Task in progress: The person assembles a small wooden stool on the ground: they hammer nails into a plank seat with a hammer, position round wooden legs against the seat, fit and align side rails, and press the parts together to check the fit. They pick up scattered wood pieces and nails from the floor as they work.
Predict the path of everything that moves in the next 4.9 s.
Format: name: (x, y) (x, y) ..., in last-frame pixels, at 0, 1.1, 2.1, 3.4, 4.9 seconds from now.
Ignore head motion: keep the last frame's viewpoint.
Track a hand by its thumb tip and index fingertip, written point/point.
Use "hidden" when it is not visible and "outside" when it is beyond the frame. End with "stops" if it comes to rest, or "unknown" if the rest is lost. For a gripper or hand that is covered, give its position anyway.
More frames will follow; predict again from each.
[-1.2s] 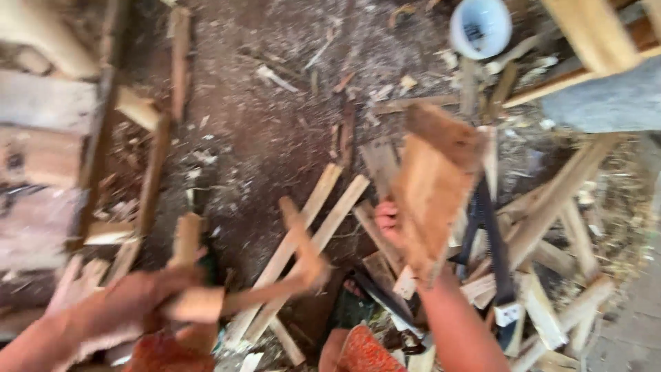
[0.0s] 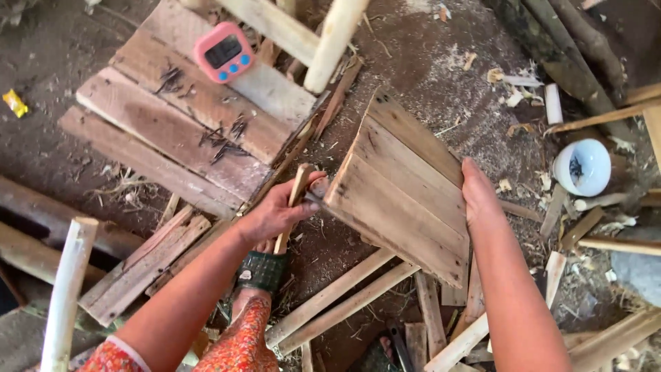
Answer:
square wooden plank seat panel: (398, 188) (394, 181) (388, 176) (384, 180) (392, 170)
thin dark wooden rail: (346, 219) (364, 223) (361, 227) (351, 223) (373, 229)
left hand: (319, 210)/(325, 177) (325, 200)/(328, 169) (312, 180)/(323, 173) (304, 181)/(311, 175) (311, 191)/(304, 176)
right hand: (462, 153)/(463, 154) (434, 154)/(438, 160) (459, 151)/(458, 148) (433, 229)/(428, 207) (446, 210)/(457, 184)

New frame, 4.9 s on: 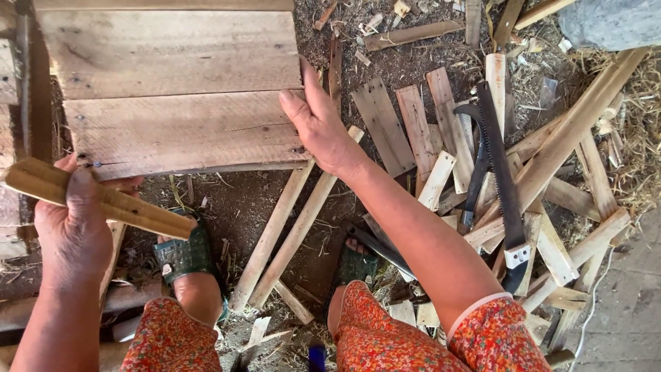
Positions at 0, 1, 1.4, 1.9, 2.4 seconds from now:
square wooden plank seat panel: (176, 83) (201, 69) (197, 73) (207, 82) (213, 75)
short flat yellowish wooden slat: (101, 198) (104, 193) (88, 213) (145, 252) (158, 228)
thin dark wooden rail: (212, 169) hidden hidden hidden (201, 181)
left hand: (85, 174)/(79, 158) (93, 173)/(96, 146) (61, 196)/(67, 165) (128, 196)/(77, 142) (114, 176)/(120, 137)
right hand: (284, 94)/(287, 48) (301, 114)/(306, 75) (289, 120)/(306, 82) (286, 116)/(304, 76) (287, 116)/(309, 75)

